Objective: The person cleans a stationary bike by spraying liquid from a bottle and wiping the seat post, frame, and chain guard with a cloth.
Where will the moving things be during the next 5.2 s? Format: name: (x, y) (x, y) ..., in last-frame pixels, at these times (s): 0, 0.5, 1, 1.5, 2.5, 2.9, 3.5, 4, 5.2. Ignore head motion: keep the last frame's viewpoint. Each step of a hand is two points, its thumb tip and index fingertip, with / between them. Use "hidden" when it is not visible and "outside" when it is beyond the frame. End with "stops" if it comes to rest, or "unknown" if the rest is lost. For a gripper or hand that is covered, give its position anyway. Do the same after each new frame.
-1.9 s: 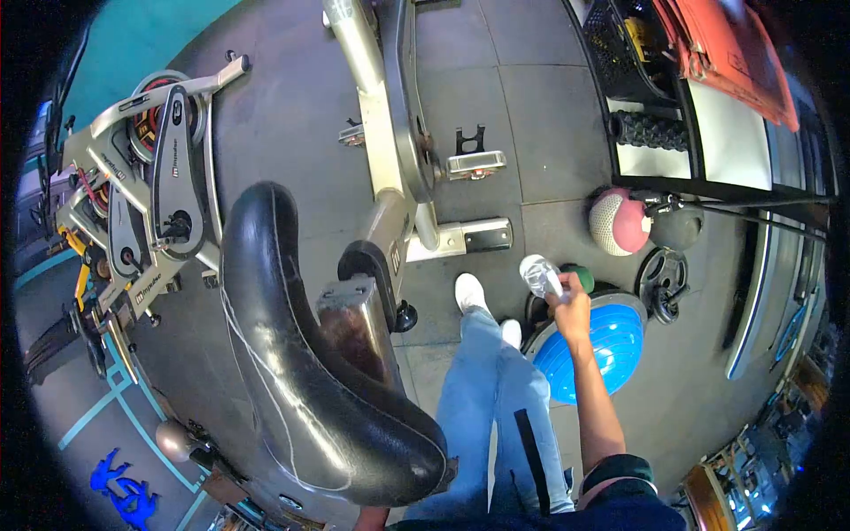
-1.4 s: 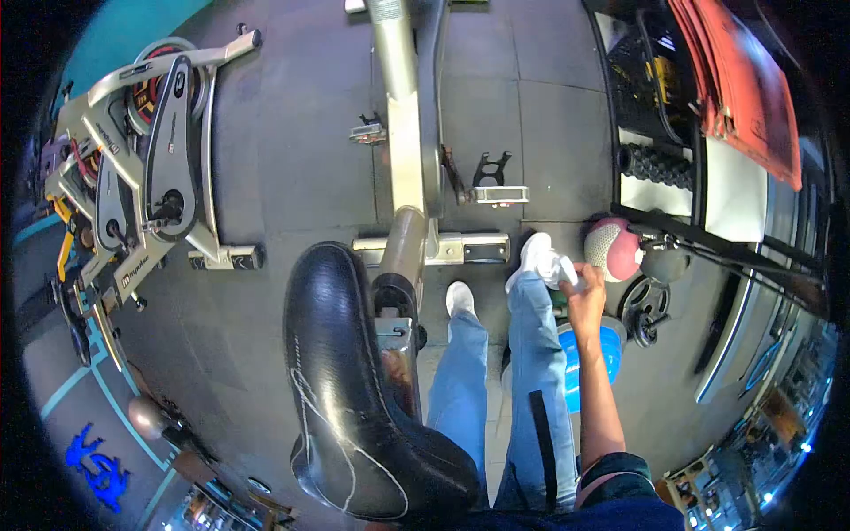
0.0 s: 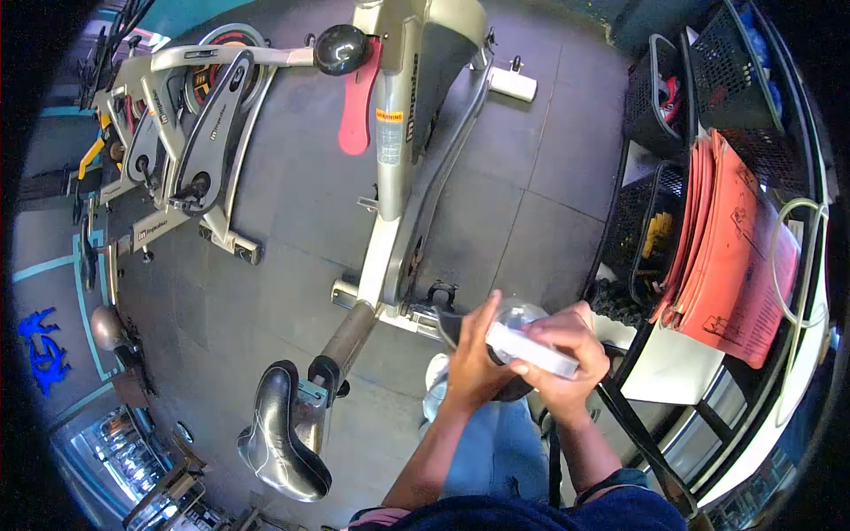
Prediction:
clear spray bottle with white nozzle: (523, 339) (556, 301) (531, 147) (524, 128) (530, 131) (544, 126) stops
olive-gray cleaning cloth: (494, 372) (518, 361) (444, 266) (453, 233) (434, 244) (432, 236) (468, 182) (487, 95) (474, 107)
left hand: (524, 355)/(488, 293) (531, 349)/(529, 286) (437, 235)/(403, 211) (443, 219)/(413, 198) (414, 231)/(397, 220) (416, 228)/(406, 220) (452, 175)/(445, 177) (434, 188)/(422, 173) (397, 200)/(356, 190)
right hand: (503, 367)/(535, 334) (534, 314)/(531, 274) (519, 130)/(521, 134) (512, 109)/(516, 118) (521, 134)/(526, 121) (542, 129)/(551, 112) (501, 178)/(464, 151) (495, 82)/(491, 78) (456, 115)/(454, 108)

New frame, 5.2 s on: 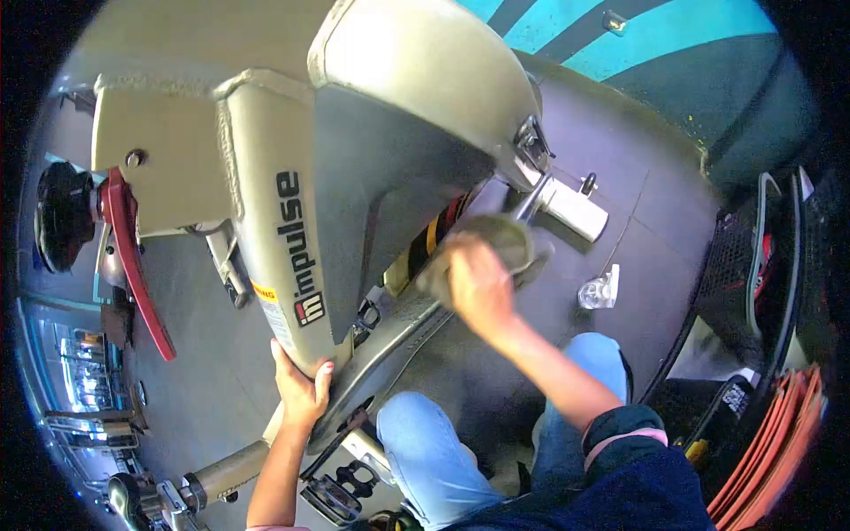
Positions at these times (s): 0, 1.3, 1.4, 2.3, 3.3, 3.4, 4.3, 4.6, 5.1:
olive-gray cleaning cloth: (486, 259) (475, 278) (465, 294) (495, 272) (532, 221) (527, 221) (532, 221) (544, 195) (532, 204)
right hand: (451, 265)/(451, 254) (477, 274)/(478, 246) (465, 293)/(475, 266) (496, 276)/(519, 242) (552, 197)/(567, 175) (530, 213)/(552, 183) (557, 185)/(566, 161) (573, 183)/(581, 158) (558, 181)/(577, 156)

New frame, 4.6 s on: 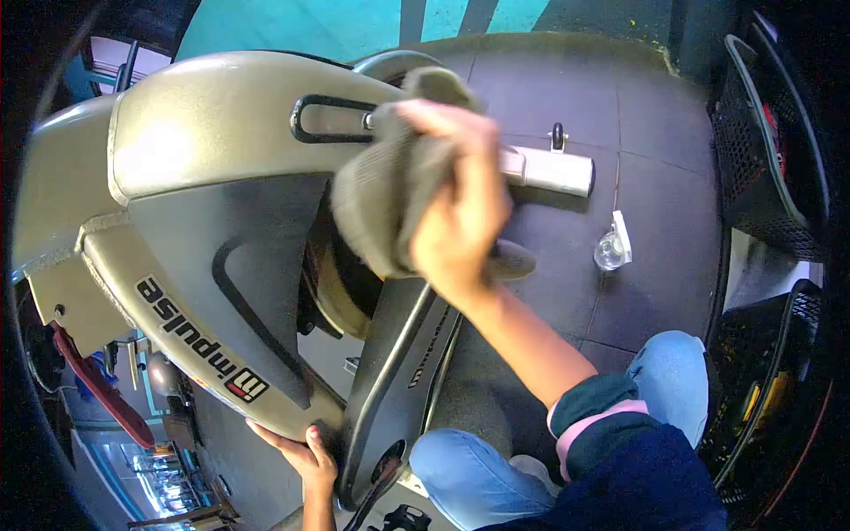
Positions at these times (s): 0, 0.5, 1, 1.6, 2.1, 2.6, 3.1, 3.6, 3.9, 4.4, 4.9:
olive-gray cleaning cloth: (398, 179) (408, 195) (315, 201) (328, 274) (288, 317) (293, 366) (336, 437) (397, 499) (396, 450) (310, 328) (365, 373)
right hand: (436, 142)/(419, 107) (435, 149)/(426, 107) (305, 125)/(273, 102) (361, 204)/(301, 164) (208, 316)/(158, 285) (239, 337)/(186, 300) (349, 426)/(309, 417) (402, 441)/(396, 437) (389, 428)/(352, 385) (287, 353)/(257, 304) (333, 403)/(311, 365)

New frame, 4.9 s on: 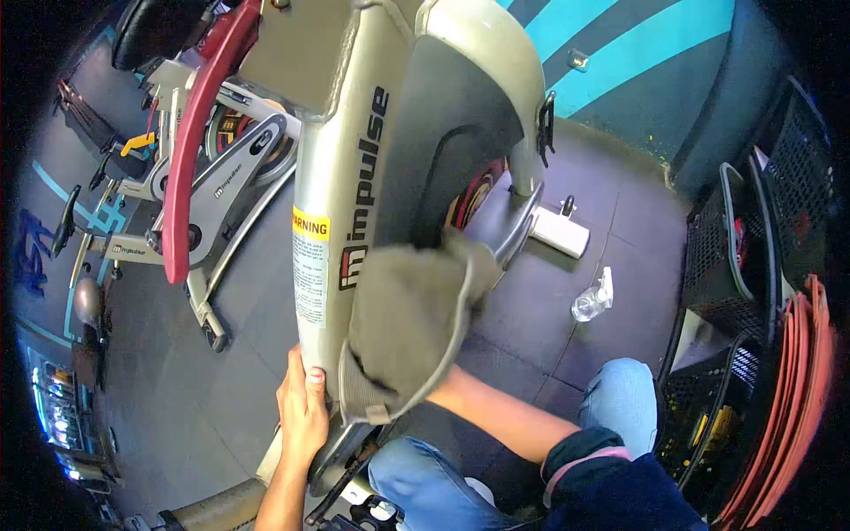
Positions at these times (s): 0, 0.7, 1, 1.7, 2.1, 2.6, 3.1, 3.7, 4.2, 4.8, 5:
clear spray bottle with white nozzle: (592, 299) (592, 299) (592, 299) (592, 299) (592, 299) (590, 298) (586, 296) (475, 402) (395, 485) (582, 282) (604, 298)
olive-gray cleaning cloth: (412, 325) (412, 317) (449, 227) (459, 397) (399, 464) (461, 479) (496, 412) (480, 421) (451, 456) (472, 418) (470, 417)
left hand: (314, 364)/(312, 347) (315, 364)/(309, 345) (315, 365)/(312, 346) (419, 433)/(415, 396) (341, 492)/(361, 477) (465, 496)/(475, 478) (484, 426)/(487, 415) (466, 432)/(465, 421) (476, 418)/(467, 413) (459, 427)/(452, 420) (456, 428)/(449, 421)
right hand: (355, 355)/(359, 302) (354, 326)/(352, 287) (420, 251)/(379, 239) (452, 424)/(440, 407) (629, 299)/(636, 279) (589, 299)/(599, 273) (589, 262)/(579, 258) (421, 375)/(421, 368) (351, 494)/(354, 469) (584, 281)/(599, 249) (597, 301)/(615, 274)

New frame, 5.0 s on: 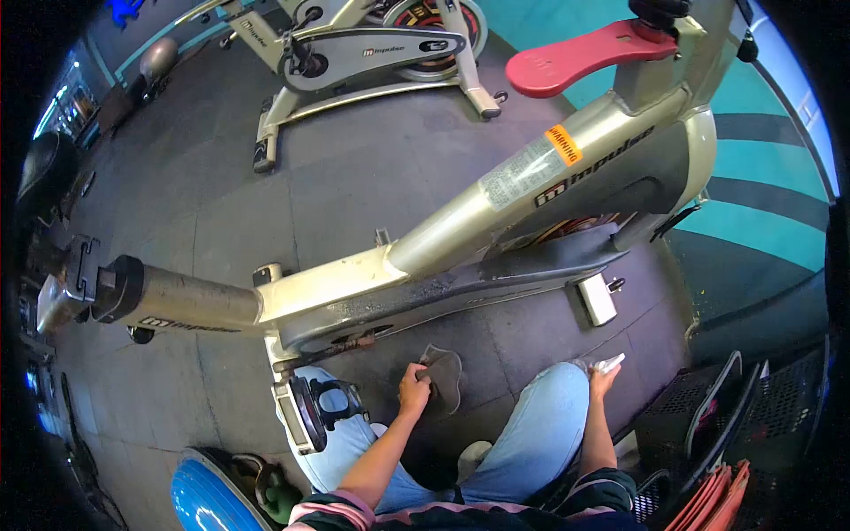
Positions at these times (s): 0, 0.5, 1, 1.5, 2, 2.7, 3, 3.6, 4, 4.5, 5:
olive-gray cleaning cloth: (444, 376) (455, 370) (473, 361) (509, 275) (402, 302) (492, 308) (453, 295) (373, 326) (507, 284) (509, 299) (559, 283)
left hand: (427, 376)/(424, 368) (438, 375)/(440, 367) (441, 373)/(444, 357) (426, 371)/(429, 357) (440, 369)/(445, 357) (427, 367)/(431, 359) (433, 368)/(435, 357) (430, 368)/(432, 357) (433, 369)/(435, 358) (434, 371)/(436, 361) (485, 315)/(490, 304)
right hand: (589, 365)/(614, 358) (617, 392)/(634, 378) (494, 349)/(497, 349) (522, 263)/(524, 253) (410, 311)/(406, 294) (540, 276)/(530, 259) (455, 305)/(442, 292) (406, 322)/(382, 306) (516, 285)/(507, 270) (565, 273)/(559, 256) (551, 284)/(573, 268)

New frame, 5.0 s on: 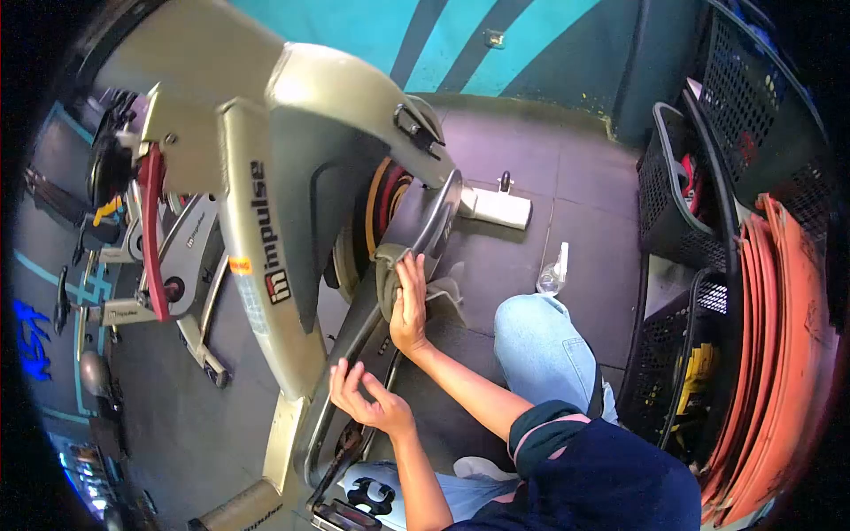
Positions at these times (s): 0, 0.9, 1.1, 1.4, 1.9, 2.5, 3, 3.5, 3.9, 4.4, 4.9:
olive-gray cleaning cloth: (405, 281) (459, 232) (436, 278) (458, 213) (449, 255) (450, 239) (464, 189) (429, 347) (445, 269) (411, 367) (414, 363)
left hand: (364, 375)/(359, 365) (374, 318)/(358, 304) (374, 319)/(359, 304) (374, 319)/(359, 303) (374, 319)/(358, 304) (374, 318)/(358, 304) (375, 318)/(359, 302) (373, 318)/(359, 303) (374, 318)/(360, 302) (368, 322)/(357, 302) (361, 335)/(356, 305)
right hand: (401, 289)/(401, 260) (455, 230)/(457, 218) (439, 277)/(439, 265) (464, 218)/(462, 207) (453, 252)/(448, 242) (443, 239)/(444, 223) (467, 181)/(468, 171) (403, 353)/(404, 344) (442, 270)/(434, 261) (407, 355)/(402, 346) (365, 397)/(365, 375)

